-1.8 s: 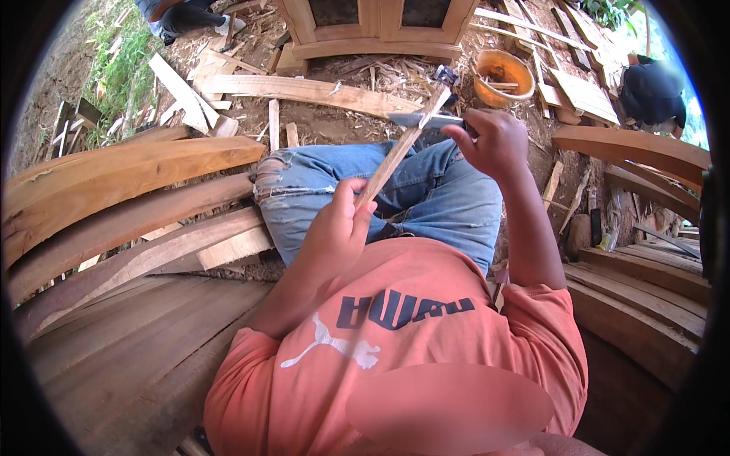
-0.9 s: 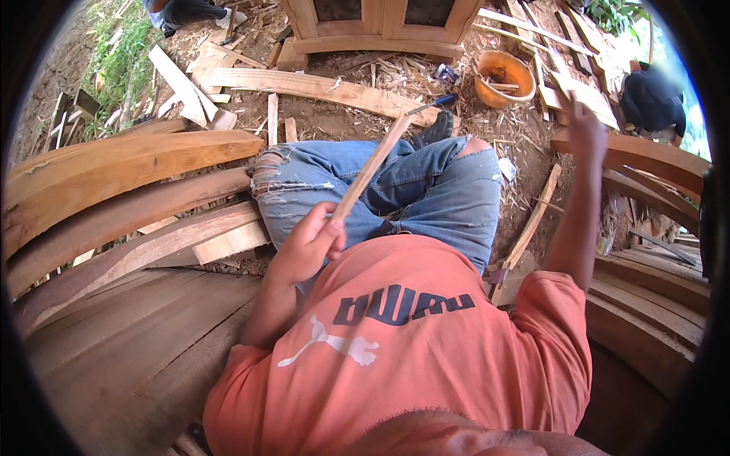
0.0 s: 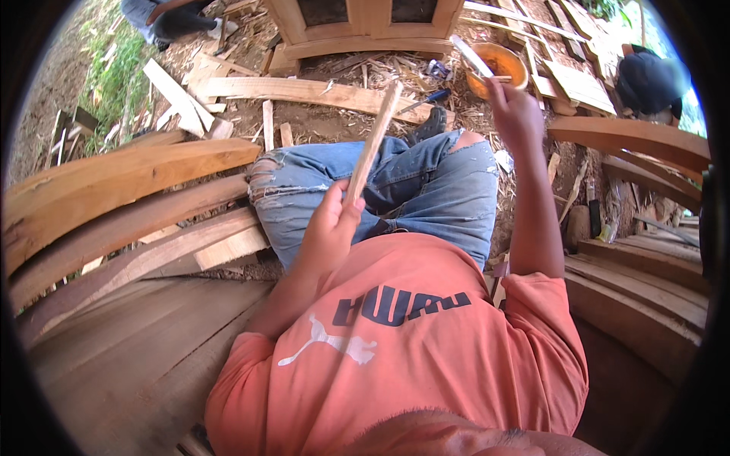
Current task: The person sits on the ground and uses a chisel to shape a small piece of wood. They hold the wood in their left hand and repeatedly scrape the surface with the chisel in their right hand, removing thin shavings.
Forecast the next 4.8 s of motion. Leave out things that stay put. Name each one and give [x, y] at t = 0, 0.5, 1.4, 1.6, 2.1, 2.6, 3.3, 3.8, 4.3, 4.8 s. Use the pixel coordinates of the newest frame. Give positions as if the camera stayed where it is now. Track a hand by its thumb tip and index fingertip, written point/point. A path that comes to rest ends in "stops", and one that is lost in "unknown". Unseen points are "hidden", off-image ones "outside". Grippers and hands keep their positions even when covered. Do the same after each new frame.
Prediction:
narrow wooden stick: [373, 142] [378, 120] [379, 125] [417, 188] [378, 123] [360, 160] [369, 127] [397, 159] [371, 122] [363, 119]
metal chisel blade: [479, 65] [378, 153] [377, 170] [492, 59] [380, 154] [509, 39] [407, 136] [450, 83] [375, 157] [378, 146]
left hand: [364, 201]/[367, 187] [366, 180]/[365, 169] [367, 190]/[370, 191] [380, 228]/[379, 212] [364, 187]/[367, 173] [350, 216]/[350, 204] [360, 179]/[365, 170] [376, 203]/[377, 190] [367, 177]/[370, 169] [359, 181]/[363, 167]
right hand: [484, 85]/[491, 101] [384, 162]/[421, 164] [393, 166]/[424, 168] [491, 74]/[501, 92] [387, 168]/[422, 175] [516, 56]/[518, 71] [414, 147]/[444, 158] [446, 99]/[465, 119] [381, 170]/[416, 175] [379, 157]/[423, 152]

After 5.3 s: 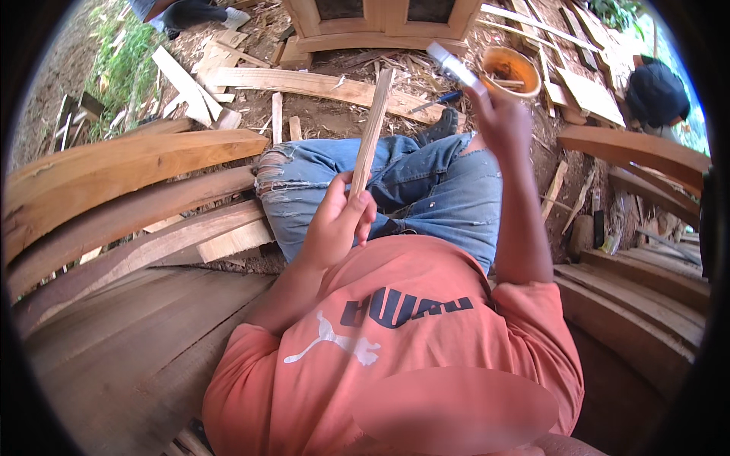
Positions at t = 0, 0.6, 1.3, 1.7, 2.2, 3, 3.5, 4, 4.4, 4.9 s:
narrow wooden stick: [372, 133] [392, 124] [364, 130] [389, 134] [400, 148] [393, 161] [387, 144] [385, 154] [388, 143] [383, 144]
metal chisel blade: [461, 72] [394, 145] [441, 99] [416, 133] [419, 129] [434, 109] [404, 144] [429, 116] [416, 120] [457, 100]
left hand: [366, 192]/[370, 179] [385, 181]/[388, 168] [362, 189]/[366, 176] [378, 187]/[385, 178] [386, 206]/[392, 193] [377, 216]/[385, 202] [359, 205]/[375, 196] [357, 208]/[376, 203] [363, 204]/[379, 198] [357, 202]/[374, 197]
right hand: [465, 88]/[481, 113] [394, 158]/[435, 166] [445, 111]/[473, 129] [417, 147]/[447, 162] [423, 141]/[451, 150] [438, 122]/[466, 143] [409, 157]/[445, 164] [440, 124]/[465, 142] [428, 125]/[460, 137] [460, 111]/[475, 135]

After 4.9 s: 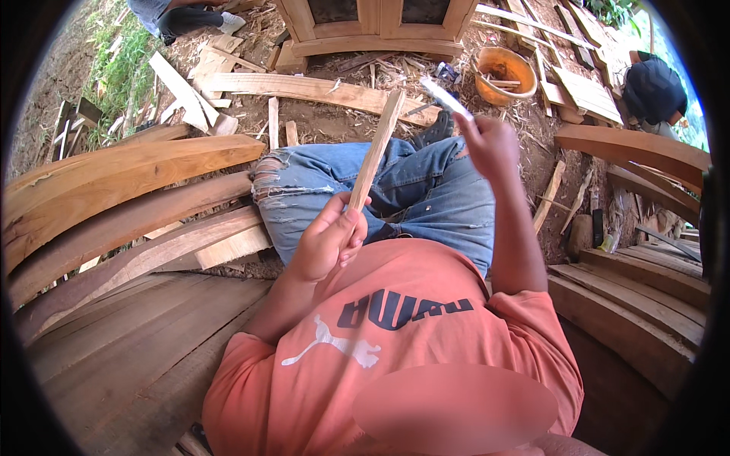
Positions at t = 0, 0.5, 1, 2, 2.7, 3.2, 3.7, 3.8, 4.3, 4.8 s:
narrow wooden stick: [378, 149] [389, 157] [400, 179] [385, 130] [378, 139] [399, 155] [390, 154] [394, 160] [388, 158] [386, 161]
metal chisel blade: [452, 103] [418, 132] [507, 64] [383, 170] [405, 131] [471, 61] [439, 85] [476, 62] [463, 74] [441, 103]
left hand: [352, 208]/[369, 202] [362, 216]/[376, 208] [366, 232]/[370, 219] [374, 186]/[383, 188] [368, 197]/[372, 183] [374, 212]/[380, 193] [369, 210]/[375, 192] [371, 215]/[376, 197] [367, 213]/[370, 193] [367, 218]/[368, 197]
right hand: [455, 114]/[470, 137] [419, 143]/[451, 157] [505, 76]/[506, 100] [387, 180]/[426, 181] [415, 141]/[449, 151] [470, 80]/[481, 109] [441, 108]/[463, 127] [476, 81]/[489, 106] [459, 97]/[479, 122] [437, 122]/[464, 142]

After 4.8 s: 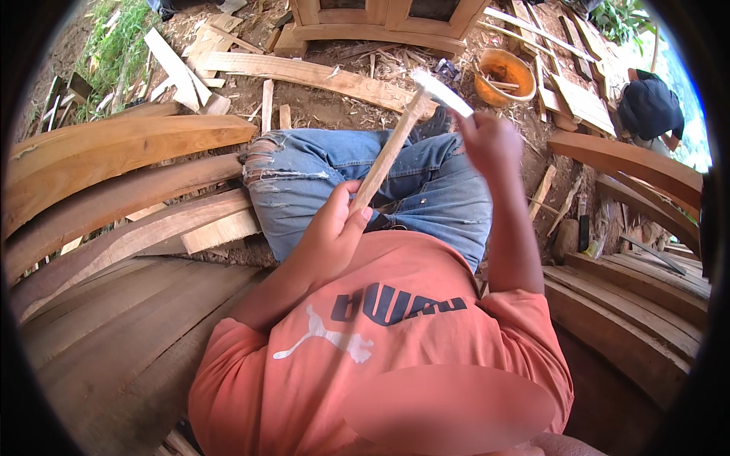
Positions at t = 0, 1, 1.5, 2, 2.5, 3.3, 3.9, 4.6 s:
narrow wooden stick: [390, 150] [381, 141] [387, 139] [397, 142] [367, 118] [403, 136] [389, 143] [368, 125]
metal chisel blade: [448, 98] [382, 156] [453, 84] [498, 72] [464, 108] [465, 109] [459, 110] [456, 103]
left hand: [367, 207]/[368, 185] [356, 193]/[378, 182] [356, 198]/[377, 187] [362, 199]/[380, 188] [378, 134]/[377, 135] [395, 161]/[387, 149] [379, 165]/[371, 153] [354, 143]/[353, 147]
right hand: [443, 116]/[466, 139] [396, 161]/[435, 168] [453, 105]/[469, 131] [498, 87]/[505, 103] [462, 124]/[481, 124] [467, 127]/[481, 126] [464, 125]/[475, 126] [458, 122]/[466, 122]

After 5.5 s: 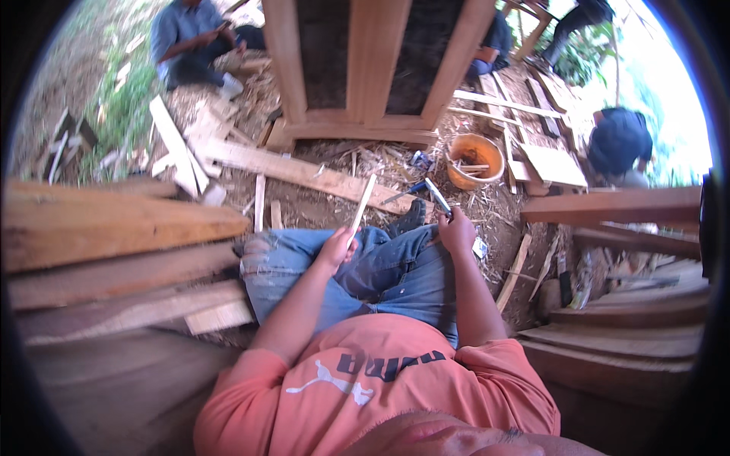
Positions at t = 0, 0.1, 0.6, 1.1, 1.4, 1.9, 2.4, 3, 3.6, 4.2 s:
narrow wooden stick: [360, 210] [366, 203] [385, 218] [384, 216] [386, 215] [382, 209] [390, 212] stops
metal chisel blade: [440, 199] [441, 199] [395, 217] [385, 217] [400, 201] [388, 208] [409, 198] [405, 203] [404, 200] [463, 162]
left hand: [351, 229]/[358, 232] [356, 228]/[364, 231] [370, 235]/[379, 243] [369, 234]/[377, 242] [370, 234]/[378, 242] [368, 230]/[377, 238] [373, 234]/[382, 241] [376, 241]/[379, 245] [375, 239]/[376, 240] [370, 248]/[368, 245]
right hand: [440, 213]/[450, 217] [441, 212]/[452, 219] [399, 226]/[417, 232] [389, 223]/[406, 234] [401, 209]/[417, 223] [392, 215]/[411, 225] [417, 205]/[434, 218] [408, 211]/[428, 221] [411, 209]/[429, 221] [465, 180]/[469, 198]

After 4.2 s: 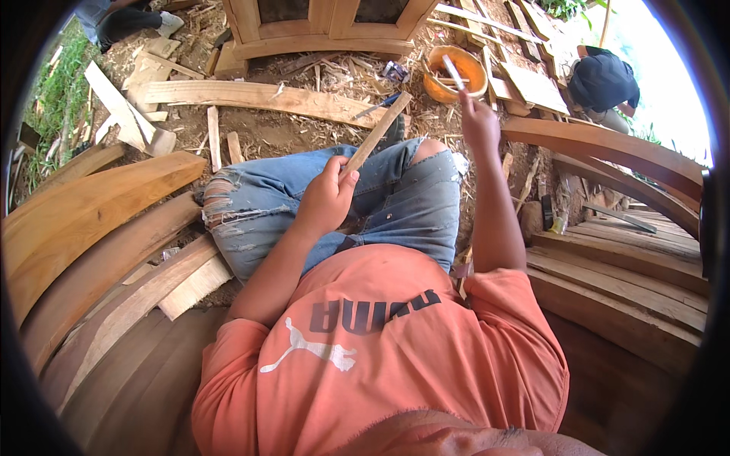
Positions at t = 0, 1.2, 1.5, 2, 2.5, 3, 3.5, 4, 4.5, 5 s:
narrow wooden stick: [376, 135] [383, 150] [368, 173] [336, 148] [361, 163] [372, 180] [369, 154] [358, 159] [368, 153] [369, 154]
metal chisel blade: [455, 75] [391, 150] [463, 88] [399, 122] [359, 173] [451, 84] [362, 181] [448, 87] [378, 153] [362, 187]
left hand: [354, 173]/[349, 169] [358, 204]/[357, 193] [342, 222]/[345, 215] [320, 201]/[332, 199] [343, 212]/[351, 206] [346, 225]/[352, 217] [347, 209]/[359, 207] [338, 219]/[350, 214] [347, 212]/[354, 205] [350, 211]/[353, 201]
right hand: [458, 95]/[460, 115] [403, 162]/[421, 171] [462, 101]/[458, 122] [399, 133]/[394, 153] [368, 184]/[398, 188] [453, 104]/[450, 120] [373, 195]/[401, 196] [447, 107]/[450, 124] [403, 150]/[424, 159] [377, 195]/[405, 198]

